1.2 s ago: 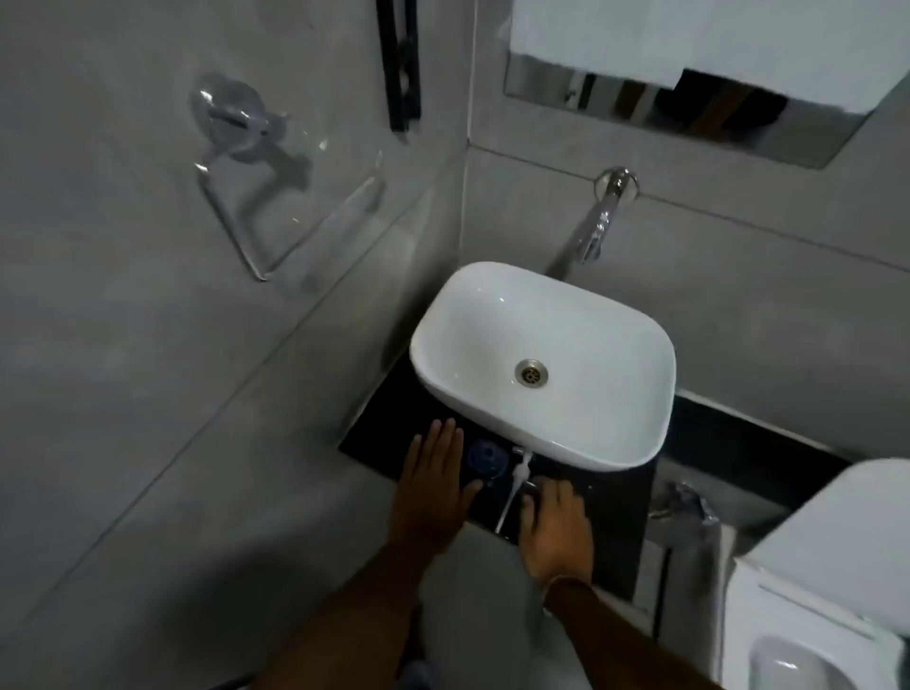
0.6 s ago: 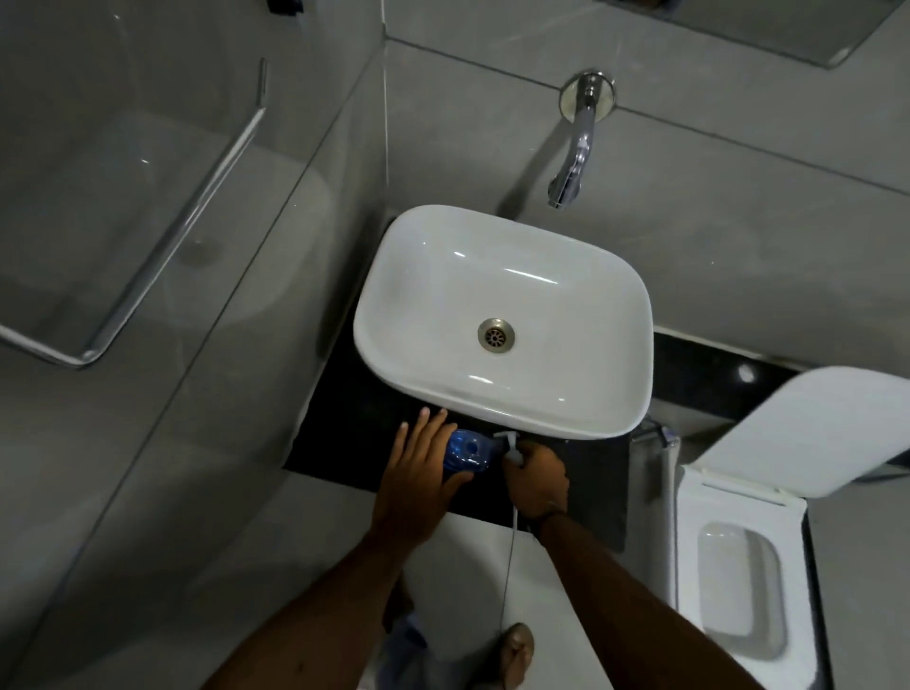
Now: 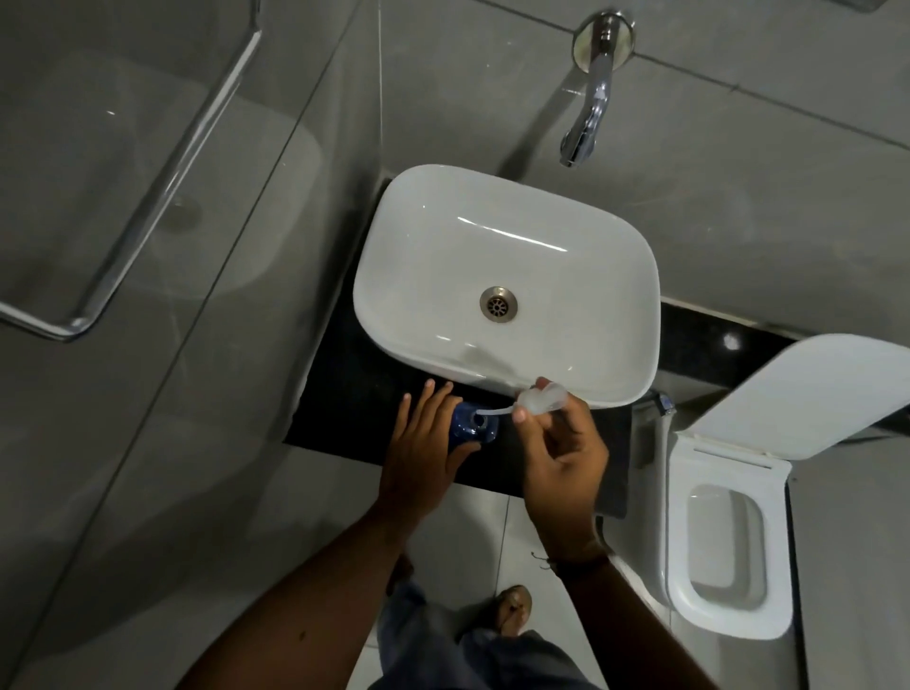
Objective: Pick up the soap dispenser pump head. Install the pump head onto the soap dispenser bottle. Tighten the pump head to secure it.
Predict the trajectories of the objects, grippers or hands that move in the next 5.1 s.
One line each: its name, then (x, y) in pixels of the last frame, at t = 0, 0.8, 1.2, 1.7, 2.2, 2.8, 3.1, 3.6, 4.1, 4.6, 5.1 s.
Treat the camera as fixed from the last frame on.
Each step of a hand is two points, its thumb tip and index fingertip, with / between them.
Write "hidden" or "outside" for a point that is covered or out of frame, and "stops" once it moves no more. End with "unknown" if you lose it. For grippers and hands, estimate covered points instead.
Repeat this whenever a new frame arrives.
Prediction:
white soap pump head with tube: (537, 400) (480, 415) stops
left hand: (477, 438)/(453, 396) (475, 438)/(452, 397) (473, 437)/(451, 396) (474, 436)/(452, 396) (473, 435)/(452, 396) (474, 438)/(451, 397) (472, 435)/(451, 396) (466, 429)/(451, 396) (459, 428)/(453, 396) (462, 424)/(452, 399) (469, 439)/(453, 398)
right hand: (523, 414)/(535, 388) (474, 429)/(477, 405) (477, 431)/(481, 408) (474, 429)/(474, 410) (468, 435)/(477, 413) (454, 464)/(483, 414) (466, 453)/(481, 400) (460, 445)/(477, 409) (457, 429)/(485, 418) (460, 427)/(483, 411) (473, 441)/(483, 404)

